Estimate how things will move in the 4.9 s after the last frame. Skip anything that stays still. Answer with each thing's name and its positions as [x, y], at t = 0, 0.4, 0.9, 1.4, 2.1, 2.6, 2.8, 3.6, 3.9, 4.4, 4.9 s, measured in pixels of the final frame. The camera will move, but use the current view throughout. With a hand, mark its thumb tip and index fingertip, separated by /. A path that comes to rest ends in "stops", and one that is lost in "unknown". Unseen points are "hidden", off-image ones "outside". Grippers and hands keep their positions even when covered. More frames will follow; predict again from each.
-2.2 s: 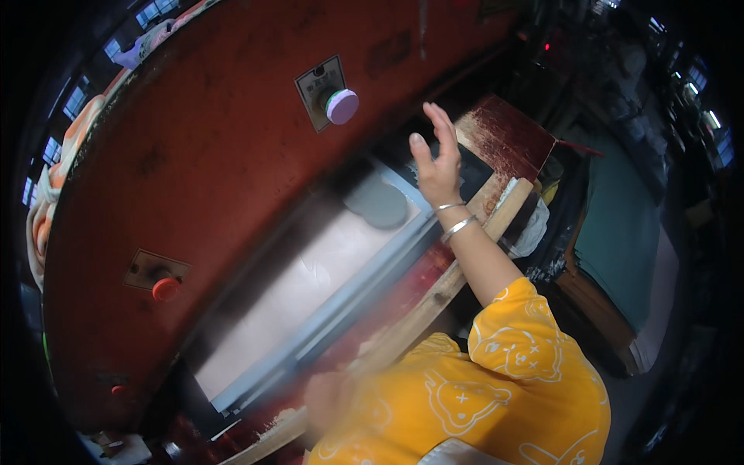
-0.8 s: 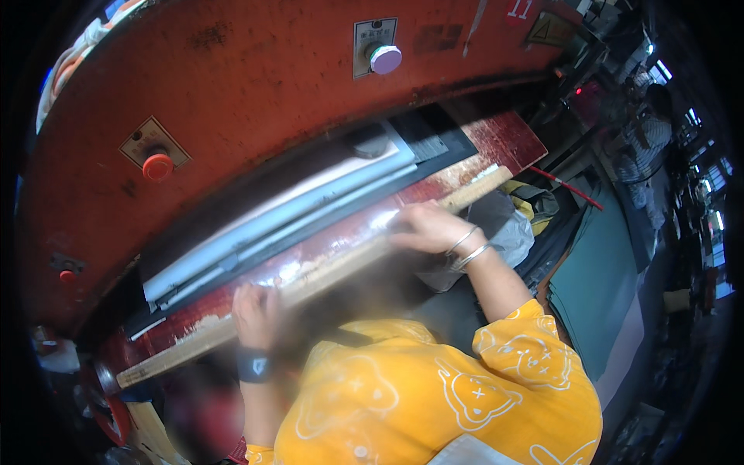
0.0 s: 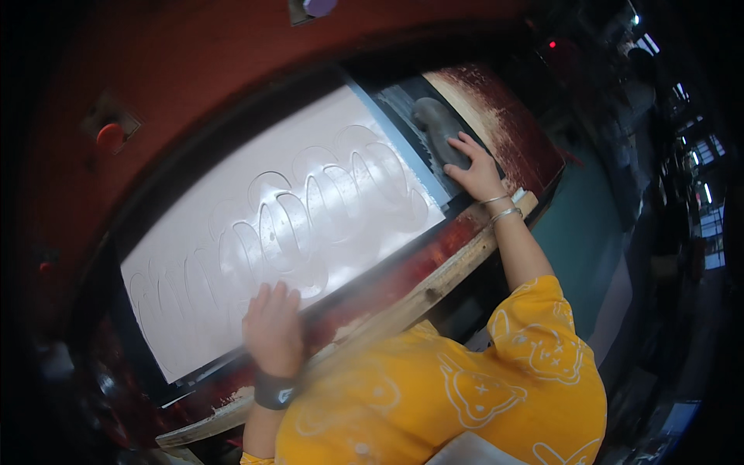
large pale pink sheet: [279, 227] [296, 231] [293, 229] [291, 222] [293, 226] [283, 229] [283, 234] [285, 232] [289, 229] [289, 227] [292, 234]
bunch of pale pink V-shaped cutouts: hidden hidden [415, 217] [377, 254] [349, 278] [308, 304] [309, 303] [290, 279] [209, 298] [276, 318] [147, 348]
left hand: [291, 315]/[293, 291] [370, 291]/[367, 259] [398, 207]/[398, 203] [386, 271]/[374, 237] [353, 293]/[342, 264] [315, 314]/[302, 288] [318, 311]/[303, 290] [290, 292]/[282, 289] [165, 279]/[180, 281] [274, 323]/[260, 308] [143, 343]/[139, 326]
right hand: [451, 160]/[454, 138] [438, 225]/[417, 226] [437, 220]/[413, 229] [406, 242]/[381, 238] [371, 267]/[351, 266] [336, 290]/[316, 291] [334, 295]/[312, 295] [321, 279]/[313, 294] [332, 274]/[328, 291] [306, 312]/[286, 316] [304, 313]/[295, 319]

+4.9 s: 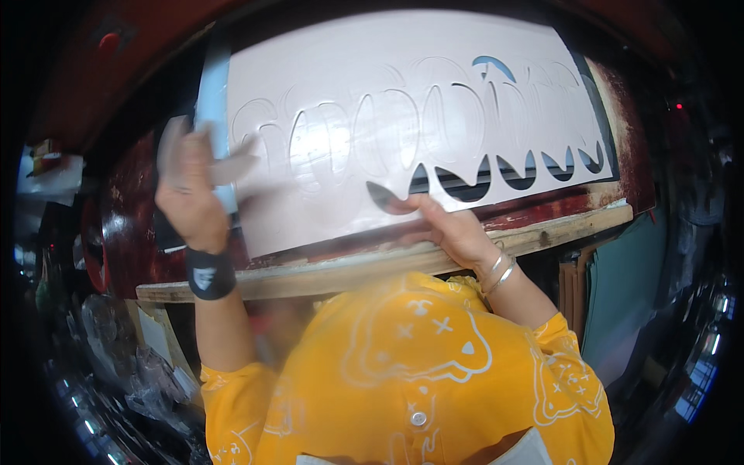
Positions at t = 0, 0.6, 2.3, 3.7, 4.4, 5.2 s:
large pale pink sheet: [424, 122] [407, 121] [351, 121] [374, 108] [368, 103] [361, 103]
bunch of pale pink V-shaped cutouts: [203, 157] [171, 181] [180, 328] hidden hidden hidden
bunch of pale pink leaf-shaped cutouts: hidden hidden hidden hidden [264, 244] [187, 298]
left hand: [205, 146]/[208, 127] [193, 164]/[202, 150] [175, 326]/[174, 324] [227, 155]/[257, 146] [248, 148]/[270, 144] [244, 156]/[246, 117]
right hand: [417, 198]/[395, 203] [371, 210]/[357, 221] [339, 206]/[335, 202] [227, 268]/[217, 262] [253, 198]/[255, 192] [178, 120]/outside

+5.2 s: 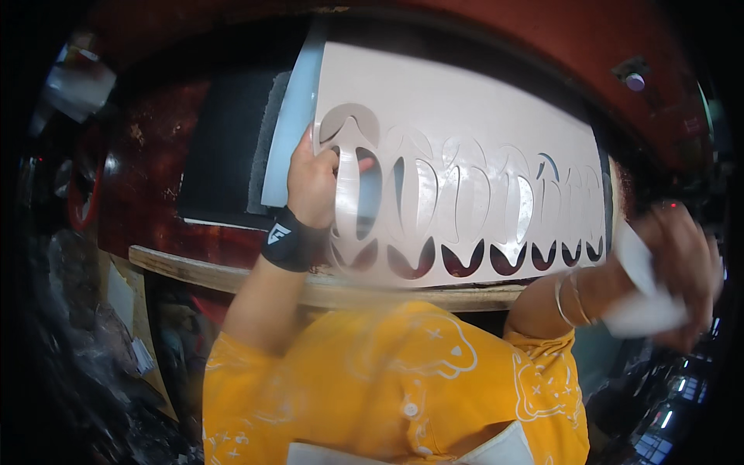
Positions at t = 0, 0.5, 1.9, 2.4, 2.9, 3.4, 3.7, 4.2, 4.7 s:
large pale pink sheet: [465, 157] [466, 169] [471, 166] [490, 150] [480, 183] [473, 174] [485, 151] [485, 152] [496, 157]
bunch of pale pink leaf-shaped cutouts: [642, 291] [473, 74] [551, 213] [467, 185] [448, 143] [514, 148] [482, 171] [482, 162] [595, 177]
left hand: [336, 157]/[347, 120] [303, 134]/[343, 111] [388, 173]/[395, 156] [390, 150]/[408, 142] [398, 134]/[406, 134] [423, 150]/[428, 147] [438, 160]/[424, 146] [425, 143]/[468, 147] [468, 142]/[484, 139]
right hand: [624, 235]/[644, 204] [483, 52]/[471, 52] [526, 203]/[521, 201] [448, 173]/[463, 164] [461, 148]/[454, 134] [496, 157]/[488, 133] [467, 168]/[475, 157] [476, 173]/[493, 162] [610, 178]/[597, 146]

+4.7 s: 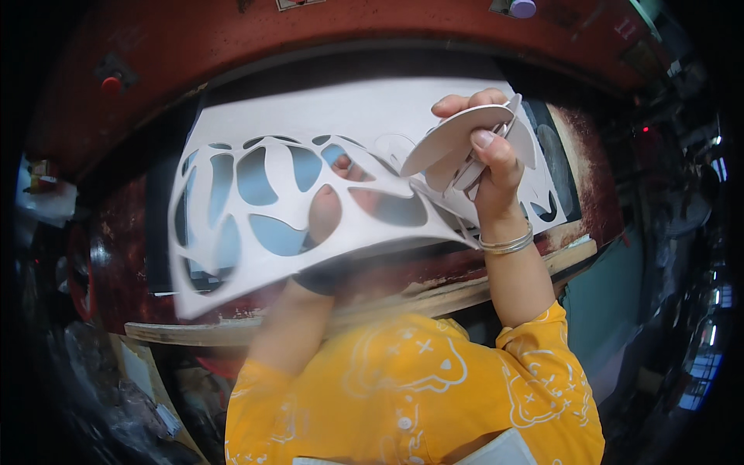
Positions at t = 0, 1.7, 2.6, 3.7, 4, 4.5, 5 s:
large pale pink sheet: [372, 163] [398, 171] [407, 161] [438, 149] [443, 153] [428, 156] [426, 157]
bunch of pale pink leaf-shaped cutouts: [467, 142] [497, 153] [547, 180] [513, 252] [509, 238] [469, 251] [462, 263]
left hand: [337, 161]/[352, 151] [373, 165]/[397, 153] [432, 161]/[417, 132] [464, 194]/[464, 195] [470, 205]/[466, 201] [433, 167]/[446, 156] [431, 132]/[448, 128]
right hand: [483, 135]/[462, 103] [497, 157]/[485, 142] [546, 177]/[541, 147] [503, 240]/[497, 210] [503, 223]/[501, 213] [430, 266]/[434, 261] [438, 273]/[442, 267]

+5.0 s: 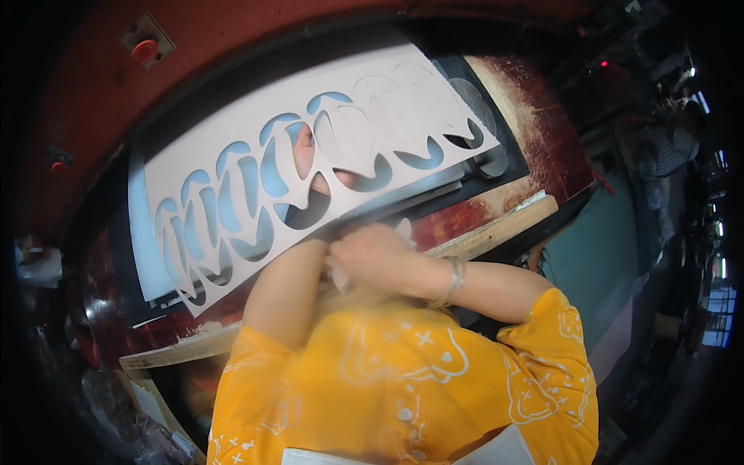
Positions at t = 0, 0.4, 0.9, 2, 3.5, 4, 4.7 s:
large pale pink sheet: [314, 151] [307, 162] [299, 164] [305, 174] [306, 172] [306, 166] [303, 162]
bunch of pale pink leaf-shaped cutouts: [372, 253] [373, 95] [427, 303] [321, 293] [394, 126] [385, 301] [389, 156]
left hand: [313, 124]/[331, 114] [309, 139]/[328, 123] [306, 146]/[335, 131] [334, 158]/[355, 163] [318, 139]/[327, 152] [343, 141]/[352, 146] [339, 151]/[344, 155]
right hand: [345, 268]/[350, 261] [362, 121]/[379, 103] [406, 322]/[411, 298] [317, 291]/[322, 281] [379, 148]/[388, 136] [376, 331]/[380, 325] [381, 160]/[390, 128]

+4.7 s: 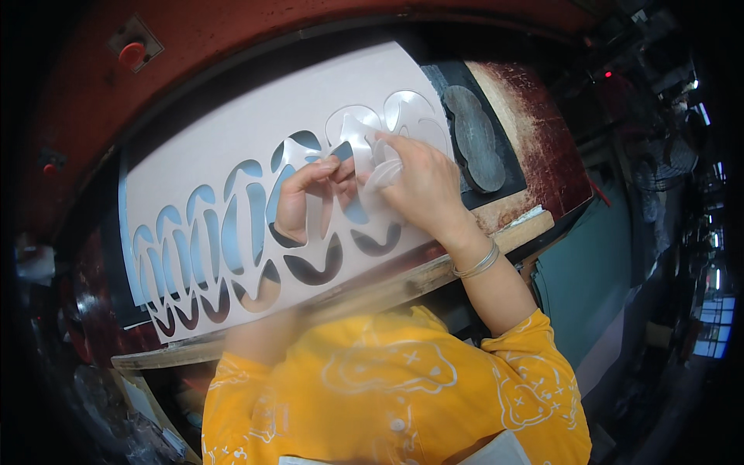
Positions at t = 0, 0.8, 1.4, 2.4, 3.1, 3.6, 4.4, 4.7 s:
large pale pink sheet: [291, 174] [291, 177] [285, 174] [289, 213] [288, 212] [290, 207] [300, 199] [305, 200]
bunch of pale pink leaf-shaped cutouts: [381, 169] [400, 167] [374, 109] [430, 133] [401, 177] [473, 145] [432, 253] [518, 267]
left hand: [329, 163]/[333, 168] [326, 158]/[341, 175] [312, 181]/[346, 139] [243, 370]/[264, 374] [386, 223]/[399, 204] [405, 234]/[405, 218] [383, 223]/[405, 223] [410, 228]/[426, 213]
right hand: [372, 173]/[384, 139] [380, 182]/[395, 159] [379, 126]/[361, 98] [445, 97]/[436, 97] [407, 197]/[382, 158] [448, 153]/[456, 136] [420, 267]/[426, 238] [514, 272]/[515, 242]

